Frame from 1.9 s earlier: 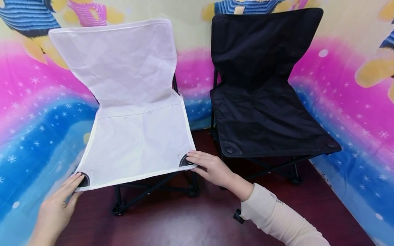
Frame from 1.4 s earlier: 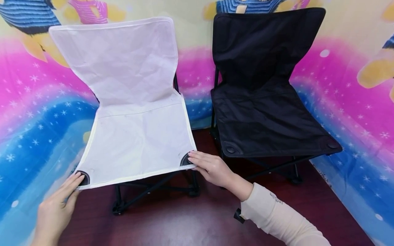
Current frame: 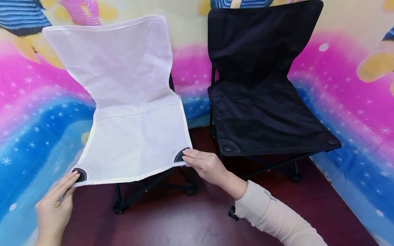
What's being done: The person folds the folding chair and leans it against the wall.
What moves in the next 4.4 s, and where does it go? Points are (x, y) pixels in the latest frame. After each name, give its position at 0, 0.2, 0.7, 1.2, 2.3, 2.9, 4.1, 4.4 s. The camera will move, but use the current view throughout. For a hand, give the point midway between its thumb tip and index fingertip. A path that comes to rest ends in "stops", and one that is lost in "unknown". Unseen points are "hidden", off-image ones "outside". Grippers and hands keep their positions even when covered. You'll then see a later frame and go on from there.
left hand: (77, 178) (77, 178) (76, 176) (76, 176) (76, 170) (77, 167) (83, 159) (84, 157)
right hand: (185, 161) (184, 161) (183, 159) (182, 159) (178, 154) (177, 152) unknown

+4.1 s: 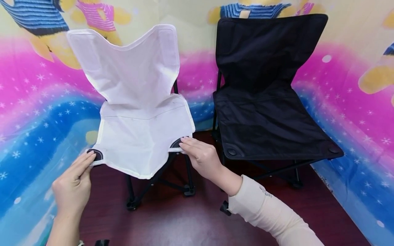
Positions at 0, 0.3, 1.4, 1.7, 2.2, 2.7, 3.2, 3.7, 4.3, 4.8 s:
left hand: (94, 156) (95, 155) (101, 149) (103, 148) (104, 148) (106, 146) (109, 143) (111, 142) (112, 141) (115, 138)

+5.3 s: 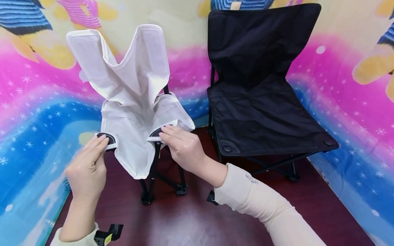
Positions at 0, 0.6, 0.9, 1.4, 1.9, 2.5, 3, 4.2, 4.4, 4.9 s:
left hand: (106, 140) (108, 138) (111, 138) (112, 137) (112, 137) (114, 136) (114, 136) (118, 134) (120, 134) (122, 133)

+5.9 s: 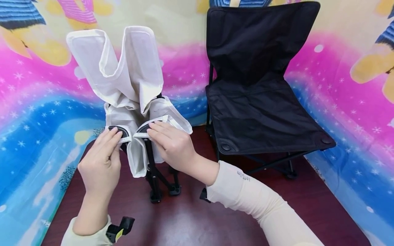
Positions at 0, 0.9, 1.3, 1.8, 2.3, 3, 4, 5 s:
left hand: (120, 134) (117, 138) (111, 142) (103, 151) (108, 156) (122, 165) (133, 174) (141, 181)
right hand: (149, 134) (155, 140) (165, 144) (168, 151) (171, 156) (172, 163) (177, 166) (179, 167)

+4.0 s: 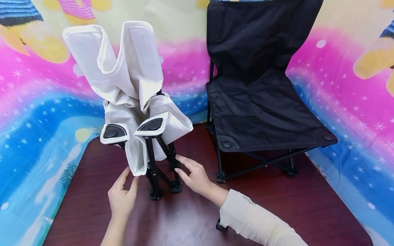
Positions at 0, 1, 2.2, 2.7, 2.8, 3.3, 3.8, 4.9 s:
white folding chair: (134, 112) (134, 112) (134, 111) (134, 111) (134, 111) (136, 106) (138, 99) (137, 88)
left hand: (134, 172) (142, 179) (150, 176) (150, 174) (150, 174) (150, 168) (150, 160) (148, 145)
right hand: (177, 164) (179, 164) (175, 165) (175, 165) (175, 165) (175, 160) (175, 154) (170, 142)

